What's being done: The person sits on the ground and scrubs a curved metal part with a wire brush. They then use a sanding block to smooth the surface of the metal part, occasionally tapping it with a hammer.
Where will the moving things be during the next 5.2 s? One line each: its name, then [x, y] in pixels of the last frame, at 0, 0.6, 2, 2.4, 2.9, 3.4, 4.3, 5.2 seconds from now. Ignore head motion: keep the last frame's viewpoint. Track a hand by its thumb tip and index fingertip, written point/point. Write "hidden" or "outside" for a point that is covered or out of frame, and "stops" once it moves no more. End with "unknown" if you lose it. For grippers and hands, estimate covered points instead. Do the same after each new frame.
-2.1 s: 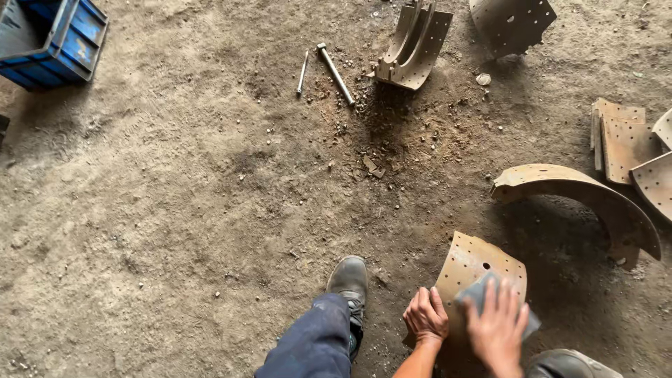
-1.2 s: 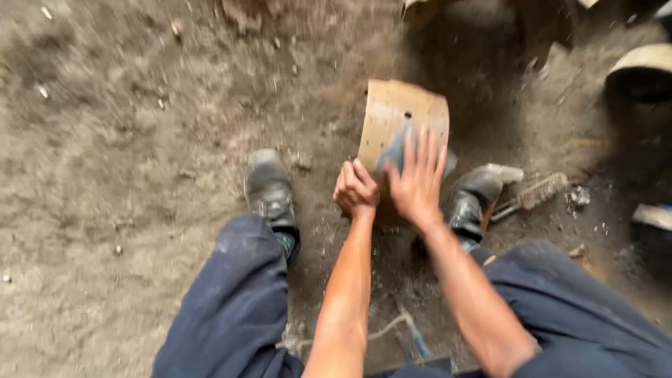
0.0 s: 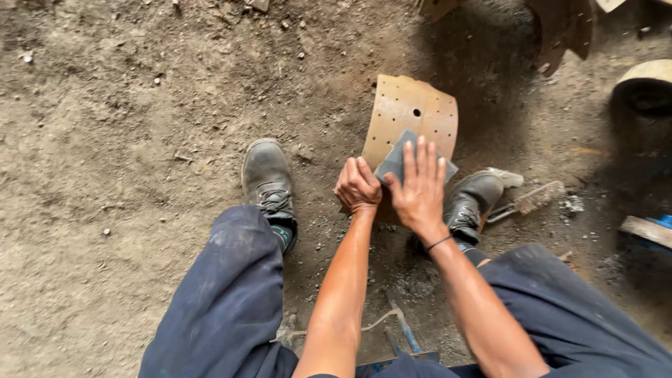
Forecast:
curved rusty perforated brake shoe: [407, 145] [406, 144] [404, 155] [409, 146] [405, 141] [408, 141] [409, 150] [393, 155]
gray sandpaper piece: [416, 164] [412, 159] [388, 90] [409, 125] [417, 151] [412, 159] [381, 85] [418, 169]
left hand: [360, 157]/[360, 166] [359, 156]/[360, 167] [358, 158]/[361, 165] [356, 160]/[358, 167] [355, 158]/[357, 166] [357, 157]/[357, 164] [359, 158]/[361, 164] [381, 158]/[352, 166]
right hand: [392, 167]/[414, 134] [387, 160]/[410, 127] [364, 87]/[378, 69] [378, 143]/[398, 111] [381, 164]/[405, 128] [377, 172]/[402, 134] [355, 94]/[376, 65] [494, 181]/[510, 174]

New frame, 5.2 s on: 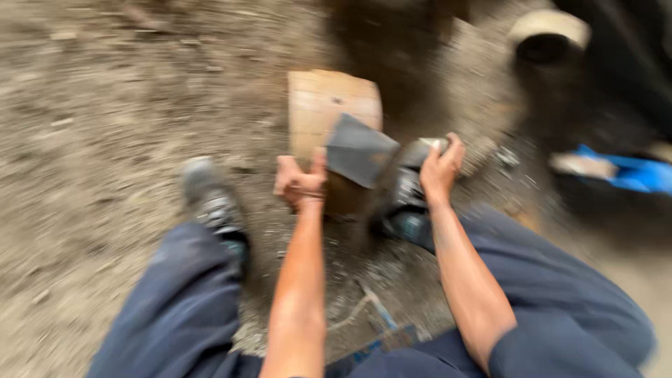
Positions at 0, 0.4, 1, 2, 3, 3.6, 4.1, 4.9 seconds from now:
curved rusty perforated brake shoe: [332, 142] [327, 133] [337, 130] [333, 125] [338, 132] stops
wooden-handled hammer: [433, 166] [438, 164] [453, 150] [306, 61] [303, 94] [310, 95] stops
left hand: [321, 147]/[296, 162] [317, 142]/[290, 157] [324, 138]/[301, 154] [327, 134]/[304, 150] [327, 141]/[302, 155] [326, 139]/[300, 153] [324, 141]/[300, 156] [323, 144]/[297, 158]
right hand: [432, 147]/[446, 139] [429, 170]/[432, 168] [448, 147]/[456, 149] [334, 90]/[343, 37] [338, 115]/[324, 71] [334, 118]/[324, 71] [331, 122]/[325, 73] [330, 116]/[319, 71]

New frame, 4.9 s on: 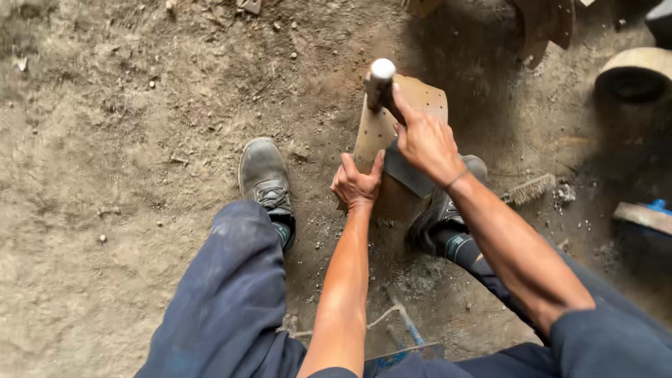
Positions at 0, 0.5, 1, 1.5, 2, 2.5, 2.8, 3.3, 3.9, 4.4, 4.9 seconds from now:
curved rusty perforated brake shoe: [397, 144] [391, 149] [390, 151] [390, 148] [387, 154] [414, 133] [413, 124] [406, 116] [408, 119] [412, 112] [411, 111]
gray sandpaper piece: [413, 166] [411, 166] [415, 163] [405, 149] [393, 124] [431, 155] [416, 157] [398, 152] [393, 158] [398, 154] [397, 151]
wooden-handled hammer: [392, 103] [397, 108] [488, 139] [520, 145] stops
left hand: [383, 154]/[353, 163] [379, 155]/[350, 165] [376, 155]/[347, 166] [361, 157]/[345, 165] [353, 161]/[343, 170] [365, 152]/[348, 153] [382, 184]/[365, 176] [385, 167]/[369, 158] [375, 168]/[364, 165] stops
right hand: [400, 129]/[400, 83] [400, 128]/[405, 89] [481, 163]/[499, 129] [374, 155]/[385, 124] [368, 134]/[372, 106] [408, 186]/[415, 134] [399, 180]/[401, 135] [390, 176]/[392, 131] [369, 167]/[386, 128] [369, 164]/[390, 124] [367, 161]/[389, 122]

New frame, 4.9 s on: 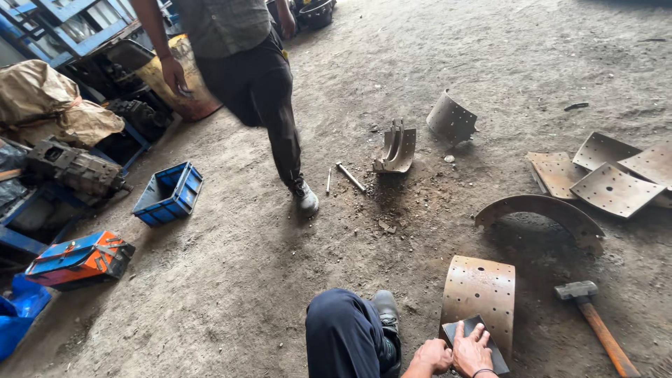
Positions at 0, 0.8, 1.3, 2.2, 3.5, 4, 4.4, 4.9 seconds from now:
right hand: [447, 348]/[462, 316] [444, 344]/[458, 313] [433, 346]/[443, 309] [446, 349]/[454, 315] [445, 351]/[458, 323] stops

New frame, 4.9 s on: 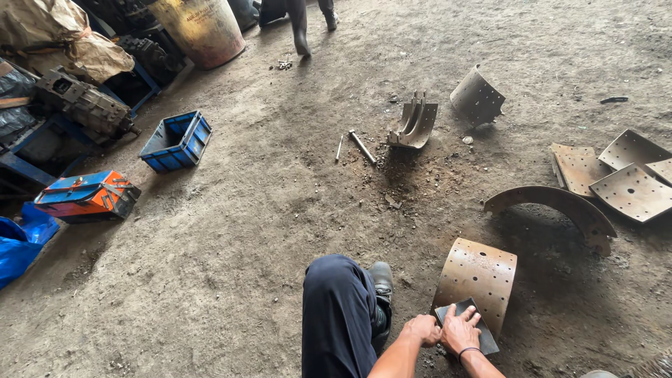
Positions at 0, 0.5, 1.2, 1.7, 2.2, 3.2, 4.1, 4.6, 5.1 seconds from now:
gray sandpaper piece: [466, 324] [465, 325] [462, 324] [460, 321] [468, 328] [468, 331] [469, 333] [469, 333] [485, 330]
left hand: [440, 329]/[434, 330] [438, 330]/[433, 332] [436, 330]/[430, 330] [436, 328]/[429, 328] [442, 333]/[436, 334] [443, 344]/[439, 341] [443, 342]/[437, 340] [444, 342]/[438, 342] [441, 326]/[430, 320]
right hand: [437, 325]/[455, 300] [437, 325]/[456, 301] [435, 324]/[452, 299] [432, 324]/[450, 296] [441, 329]/[459, 306] [450, 329]/[459, 306] [449, 329]/[459, 306] [448, 331]/[459, 307] [463, 322]/[474, 300]

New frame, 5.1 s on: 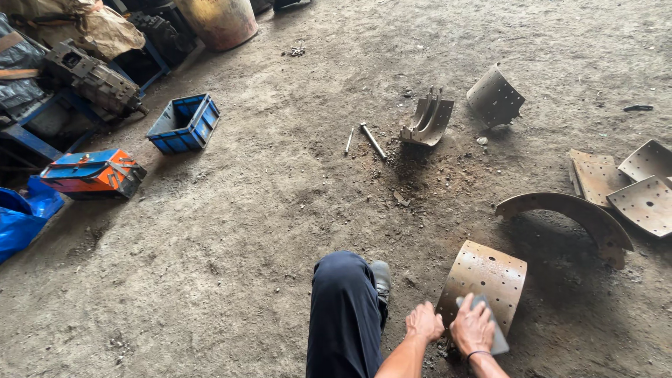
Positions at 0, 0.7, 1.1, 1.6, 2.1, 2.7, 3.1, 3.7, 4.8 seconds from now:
curved rusty perforated brake shoe: [482, 291] [478, 298] [486, 311] [482, 314] [481, 328] [482, 308] stops
gray sandpaper piece: [484, 324] [509, 339] [513, 370] [524, 342] [507, 343] [525, 302] [503, 334] [499, 331] [530, 299]
left hand: [440, 318]/[429, 312] [453, 311]/[438, 301] [452, 329]/[438, 324] [449, 331]/[435, 323] [455, 307]/[445, 308] [458, 298]/[448, 305] [458, 299]/[453, 309] stops
right hand: [463, 316]/[475, 294] [506, 326]/[500, 320] [510, 346]/[506, 342] [521, 346]/[521, 333] [472, 345]/[493, 327] [491, 282]/[495, 280] [477, 327]/[490, 308] [472, 326]/[483, 304] [493, 283]/[495, 283]

